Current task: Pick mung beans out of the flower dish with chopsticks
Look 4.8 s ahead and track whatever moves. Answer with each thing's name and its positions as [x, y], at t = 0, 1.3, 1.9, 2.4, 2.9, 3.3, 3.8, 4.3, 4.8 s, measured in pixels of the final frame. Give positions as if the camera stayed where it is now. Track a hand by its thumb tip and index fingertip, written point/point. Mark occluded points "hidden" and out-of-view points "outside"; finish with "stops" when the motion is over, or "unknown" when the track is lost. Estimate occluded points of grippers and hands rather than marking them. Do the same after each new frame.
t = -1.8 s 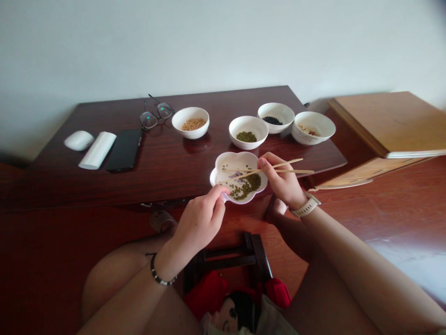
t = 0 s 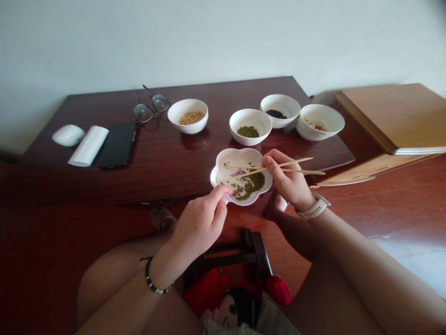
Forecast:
pair of wooden chopsticks: [271, 168] [271, 168] [271, 168] [269, 167] [269, 166] [266, 166] [260, 163] stops
right hand: [265, 159]/[266, 173] [266, 159]/[267, 173] [265, 158]/[266, 173] [265, 157]/[267, 172] [265, 156]/[265, 170] [265, 155]/[263, 170] [257, 153]/[254, 165] [254, 148]/[251, 163] [256, 152]/[253, 166]

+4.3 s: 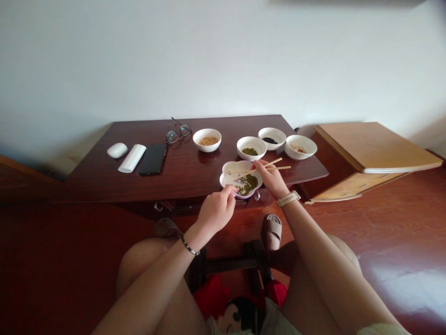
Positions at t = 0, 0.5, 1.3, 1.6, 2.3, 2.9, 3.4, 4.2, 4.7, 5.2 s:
left hand: [232, 194]/[237, 192] [230, 193]/[237, 194] [228, 188]/[232, 185] [227, 186]/[227, 178] [226, 187]/[221, 173] stops

